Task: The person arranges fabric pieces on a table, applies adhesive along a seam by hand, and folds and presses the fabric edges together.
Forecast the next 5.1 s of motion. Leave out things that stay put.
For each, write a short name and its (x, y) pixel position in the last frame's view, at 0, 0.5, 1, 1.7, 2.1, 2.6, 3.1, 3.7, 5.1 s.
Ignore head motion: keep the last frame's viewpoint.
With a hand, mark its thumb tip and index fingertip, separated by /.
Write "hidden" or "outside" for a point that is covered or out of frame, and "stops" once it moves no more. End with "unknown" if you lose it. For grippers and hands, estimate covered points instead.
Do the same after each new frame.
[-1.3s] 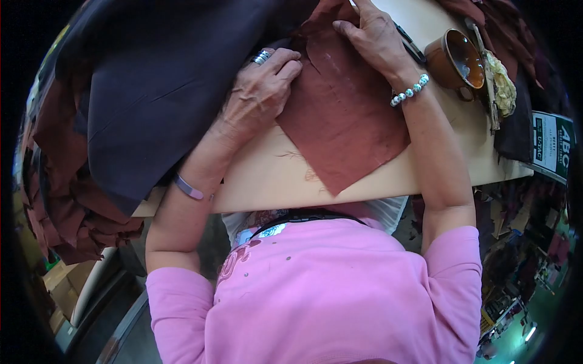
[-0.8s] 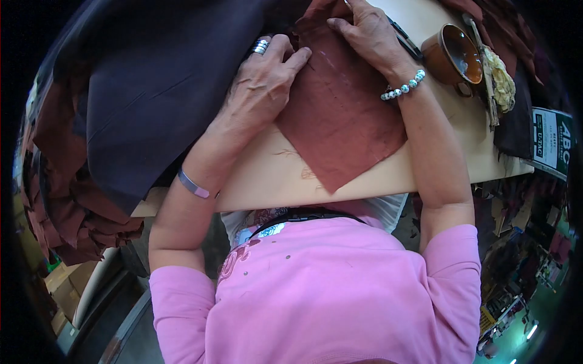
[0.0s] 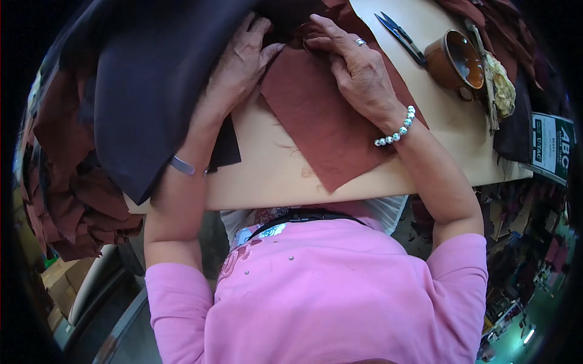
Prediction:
rust-brown fabric piece: (326, 114) (322, 109) (322, 107) (321, 108) (319, 109) (317, 110) (328, 116) (331, 121) (341, 119)
dark navy fabric piece: (157, 80) (149, 70) (170, 60) (155, 47) (149, 46) (148, 47) (143, 55) (153, 65) (175, 66)
left hand: (274, 41)/(268, 28) (243, 27)/(244, 10) (277, 23)/(284, 8) outside outside outside (273, 20)/outside (285, 25)/(292, 3) (285, 77)/(303, 65)
right hand: (335, 53)/(311, 15) (330, 67)/(289, 47) (329, 70)/(293, 52) (324, 77)/(291, 60) (324, 83)/(289, 65) (323, 75)/(302, 48) (328, 77)/(312, 47) (309, 62)/(306, 26) (340, 39)/outside

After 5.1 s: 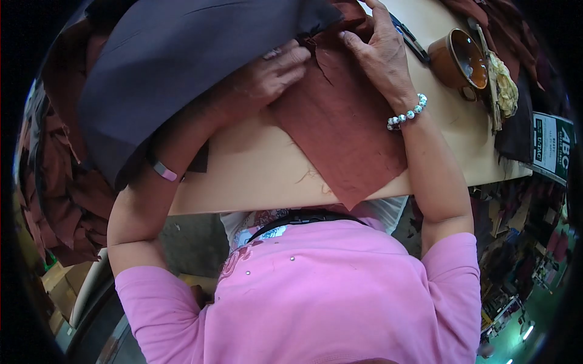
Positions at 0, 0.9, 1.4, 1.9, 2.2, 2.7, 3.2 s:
left hand: (287, 74)/(305, 62) (293, 75)/(311, 66) (290, 72)/(314, 56) (281, 73)/(310, 55) (282, 74)/(313, 59) (292, 83)/(313, 78) (298, 80)/(313, 71)

